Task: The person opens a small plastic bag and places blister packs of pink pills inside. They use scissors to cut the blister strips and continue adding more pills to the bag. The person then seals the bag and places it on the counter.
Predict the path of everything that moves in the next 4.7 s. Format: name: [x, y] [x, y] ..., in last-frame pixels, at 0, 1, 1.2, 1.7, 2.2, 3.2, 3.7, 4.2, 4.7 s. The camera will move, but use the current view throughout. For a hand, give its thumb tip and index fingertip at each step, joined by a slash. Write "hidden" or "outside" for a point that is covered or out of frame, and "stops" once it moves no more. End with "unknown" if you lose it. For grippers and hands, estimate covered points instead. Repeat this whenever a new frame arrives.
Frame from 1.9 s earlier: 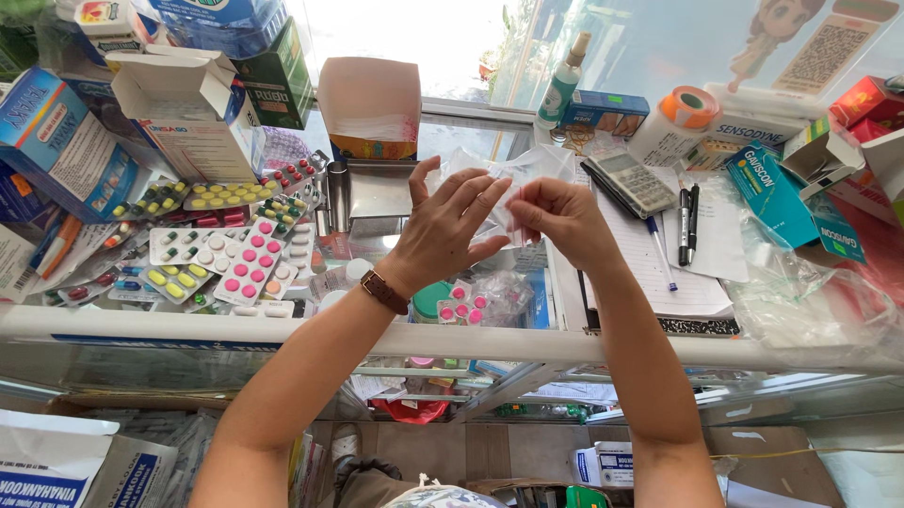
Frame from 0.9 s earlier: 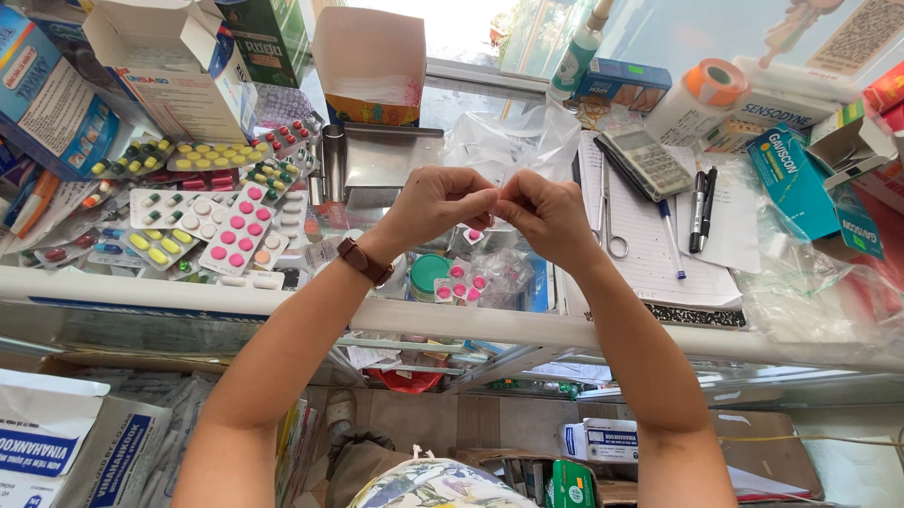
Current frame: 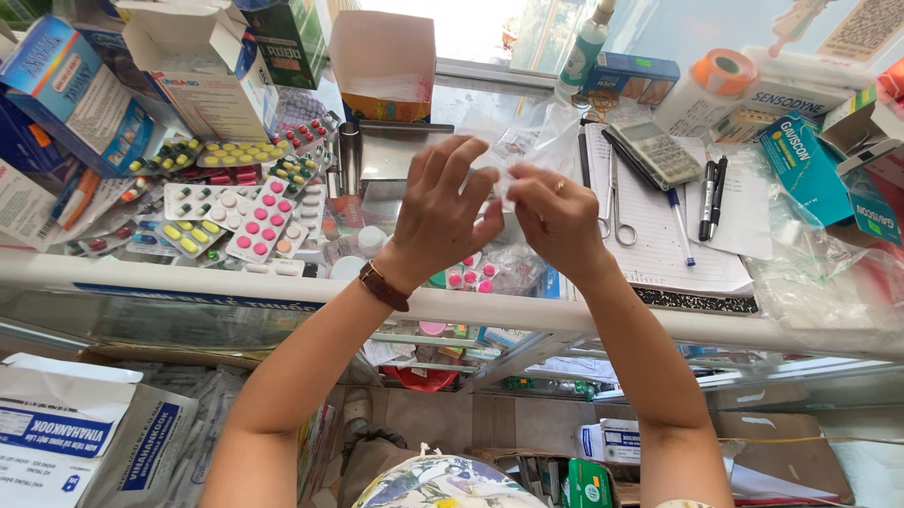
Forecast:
large clear plastic bag: [525, 138] [525, 138] [525, 138] [525, 138] [525, 138] [525, 138] [492, 144] [498, 171] [496, 162]
small zip bag of pills: [494, 190] [447, 246] [448, 245] [442, 251] [427, 260] [440, 249] hidden hidden hidden
cut pink pill blister piece: [489, 270] [483, 271] [485, 267] [466, 248] hidden hidden hidden hidden hidden
left hand: [498, 202]/[492, 173] [461, 275]/[462, 211] [459, 282]/[459, 216] [462, 288]/[455, 214] [456, 281]/[445, 214] [460, 216]/[445, 212] [501, 213]/[496, 212] [462, 208]/[462, 172] [476, 195]/[478, 146]
right hand: [516, 188]/[515, 191] [484, 280]/[480, 261] [482, 274]/[481, 261] [473, 248]/[481, 230] [449, 264]/[444, 246] [458, 222]/[468, 219] [519, 153]/[504, 147] [546, 178]/[546, 169] [539, 137]/[546, 135]

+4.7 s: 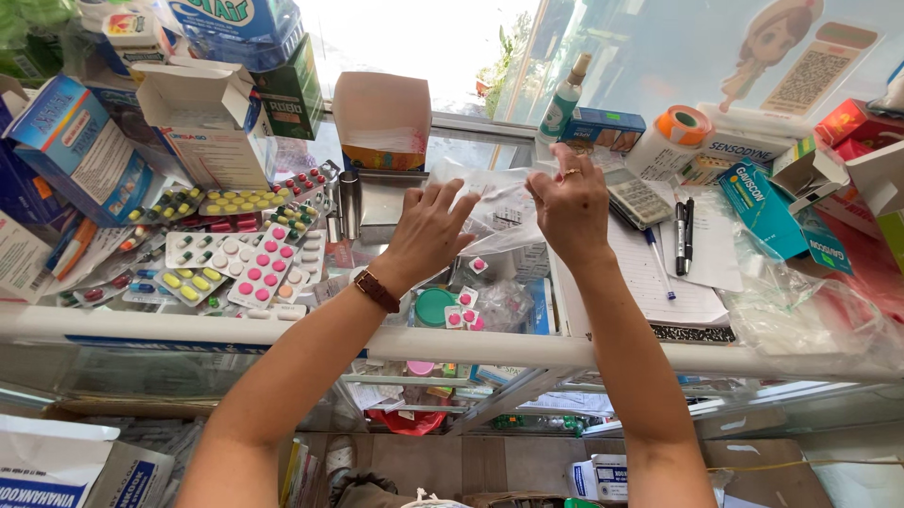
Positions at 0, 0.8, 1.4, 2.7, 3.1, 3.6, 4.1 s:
large clear plastic bag: [494, 209] [513, 211] stops
small zip bag of pills: [508, 214] [489, 242] [480, 291] [412, 277] [417, 281] [419, 279] [435, 280]
cut pink pill blister piece: [469, 315] [469, 315] hidden [465, 313] [488, 309] [501, 303] [513, 297]
left hand: [476, 238]/[478, 194] [474, 237]/[466, 210] [478, 306]/[477, 305] [441, 307]/[419, 245] [446, 311]/[428, 248] [453, 313]/[436, 244] [464, 312]/[449, 245]
right hand: [533, 187]/[539, 185] [505, 266]/[522, 268] [483, 310]/[494, 313] [471, 328]/[462, 310] [483, 316]/[481, 302] [500, 317]/[501, 305] [514, 303]/[513, 294]

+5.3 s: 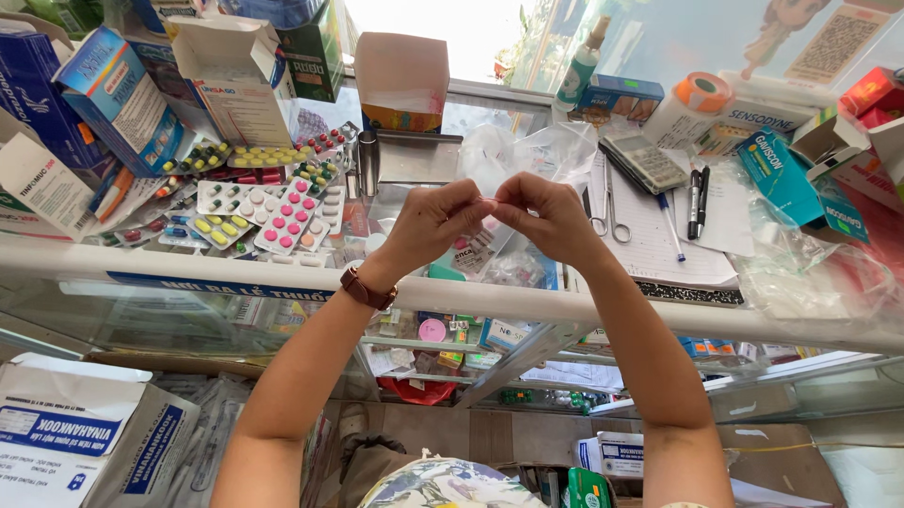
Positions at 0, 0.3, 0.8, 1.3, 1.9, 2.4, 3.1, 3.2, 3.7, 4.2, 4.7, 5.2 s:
large clear plastic bag: [530, 158] [530, 158] [513, 166] [508, 158] [517, 159] [532, 157] stops
small zip bag of pills: [473, 243] [462, 222] hidden hidden hidden hidden hidden hidden hidden hidden hidden hidden
small zip bag of pills: hidden hidden hidden [516, 171] [558, 122] [512, 184] [501, 223] [508, 237] [531, 248] [524, 236] [502, 235] [461, 213]
left hand: [488, 206]/[477, 215] [462, 185]/[461, 195] [492, 215]/[498, 186] [480, 203]/[465, 160] [495, 189]/[482, 150] [487, 196]/[487, 193] [485, 237]/[461, 216] [488, 246]/[450, 210] [506, 275]/[512, 271] [511, 250]/[499, 250] [520, 269]/[515, 195] [477, 229]/[465, 179]
right hand: [494, 208]/[503, 206] [495, 182]/[497, 177] [525, 201]/[535, 167] [510, 190]/[533, 175] [567, 133]/[561, 131] [537, 230]/[525, 204] [517, 257]/[510, 252] [516, 260]/[514, 259] [502, 281]/[518, 282] [521, 251]/[534, 266] [514, 229]/[510, 217] [498, 222]/[499, 208]

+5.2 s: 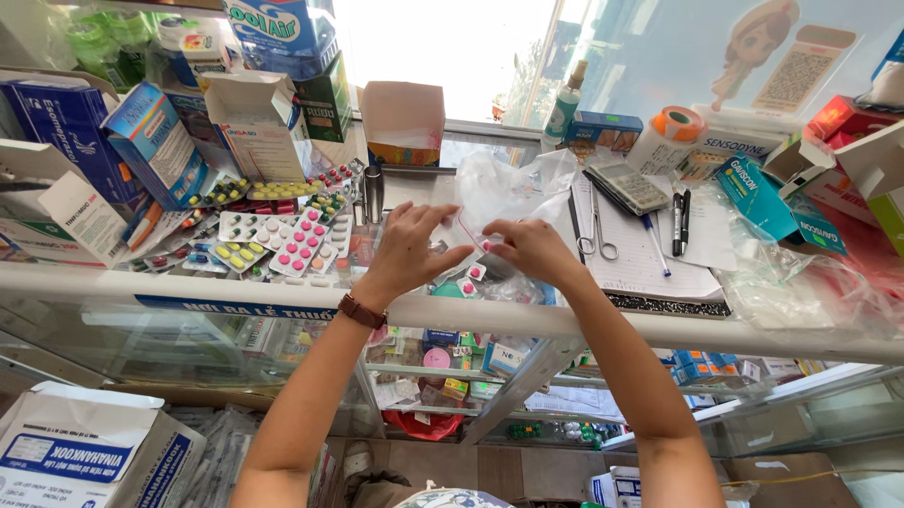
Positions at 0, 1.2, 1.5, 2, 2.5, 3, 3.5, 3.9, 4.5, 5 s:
large clear plastic bag: [517, 190] [517, 190] [517, 190] [499, 197] [500, 195] [511, 178] stops
small zip bag of pills: hidden hidden hidden hidden hidden [500, 199] [495, 235] [509, 248] [495, 252] [480, 261]
left hand: [469, 252]/[456, 208] [468, 228]/[466, 223] [473, 218]/[462, 228] [454, 205]/[446, 184] [483, 212]/[460, 203] [493, 190]/[485, 184] [498, 238]/[489, 223] [497, 266]/[495, 271] [488, 262]/[478, 257] [497, 293]/[488, 236]
right hand: [490, 248]/[490, 235] [480, 221]/[484, 210] [475, 219]/[482, 220] [526, 182]/[521, 183] [525, 196]/[525, 196] [516, 206]/[509, 199] [499, 253]/[514, 258] [503, 274]/[510, 278] [506, 257]/[515, 263] [489, 264]/[488, 251]

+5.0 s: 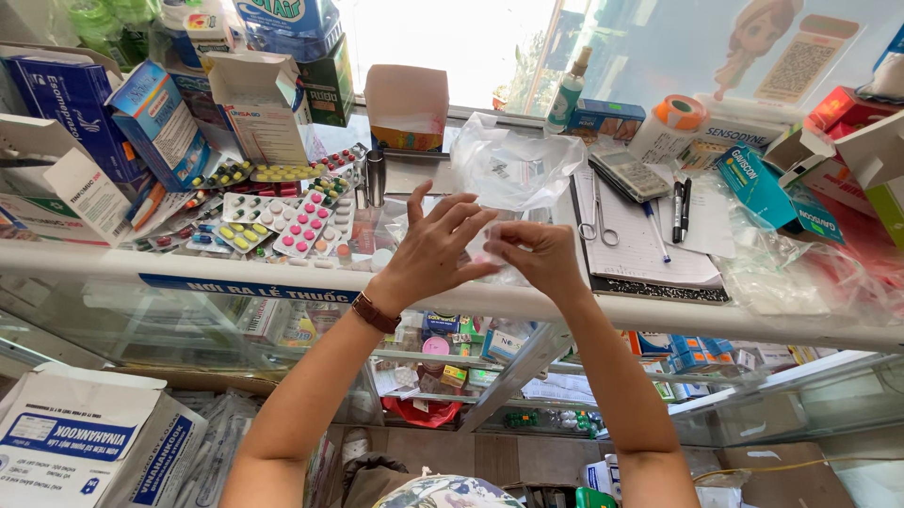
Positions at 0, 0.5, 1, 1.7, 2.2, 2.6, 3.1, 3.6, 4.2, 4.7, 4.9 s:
large clear plastic bag: [516, 165] [516, 165] [516, 165] [516, 165] [503, 165] [509, 157] [498, 173] [496, 174] [496, 171] [517, 158] [517, 158]
small zip bag of pills: [483, 243] [446, 233] [455, 241] [450, 246] [464, 229] [472, 240] [472, 240] [472, 240] [472, 240] hidden hidden
small zip bag of pills: hidden hidden hidden hidden hidden hidden hidden hidden [516, 142] [495, 195] [487, 199]
cut pink pill blister piece: hidden [467, 266] [471, 238] hidden hidden hidden hidden hidden hidden hidden hidden
left hand: [500, 272]/[492, 215] [456, 259]/[447, 204] [477, 272]/[473, 213] [459, 212]/[451, 215] [461, 185]/[455, 181] [488, 218]/[496, 191] [474, 219]/[468, 191] [470, 217]/[465, 191] [469, 217]/[463, 193] [501, 220]/[499, 162] [495, 215]/[497, 161]
right hand: [492, 245]/[491, 232] [474, 278]/[471, 267] [475, 241]/[481, 224] [471, 220]/[472, 217] [507, 165]/[504, 153] [527, 189]/[520, 181] [528, 163]/[519, 161] [517, 184]/[514, 177] [541, 125]/[543, 117] [504, 192]/[497, 186] [499, 205]/[499, 207]

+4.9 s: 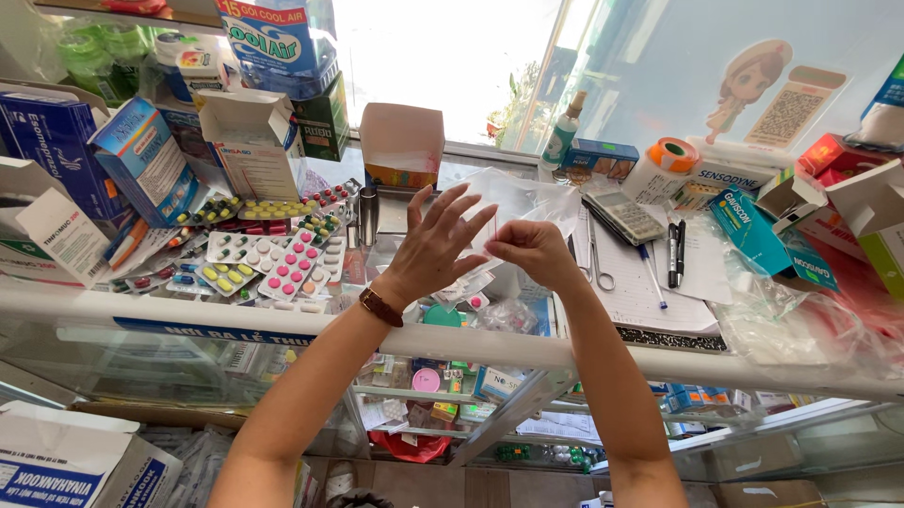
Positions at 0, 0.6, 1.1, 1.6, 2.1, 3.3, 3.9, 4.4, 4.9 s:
small zip bag of pills: [482, 243] [478, 277] [477, 248] [475, 258] [469, 269] [444, 261] [447, 270] [467, 267] [476, 266]
cut pink pill blister piece: [476, 301] [476, 301] [476, 301] [476, 301] [476, 301] [480, 296] [465, 266] hidden hidden
left hand: [489, 260]/[492, 209] [479, 265]/[479, 263] [473, 262]/[459, 269] [475, 265]/[470, 237] [492, 296]/[484, 243] [473, 278]/[454, 228] [476, 292]/[465, 239] [477, 252]/[477, 238] [496, 232]/[482, 240]
right hand: [493, 247]/[494, 249] [477, 278]/[490, 280] [473, 263]/[484, 269] [489, 259]/[488, 260] [482, 271]/[482, 263] [480, 310]/[481, 287] [493, 266]/[473, 262] [489, 250]/[485, 242] [501, 241]/[500, 243]

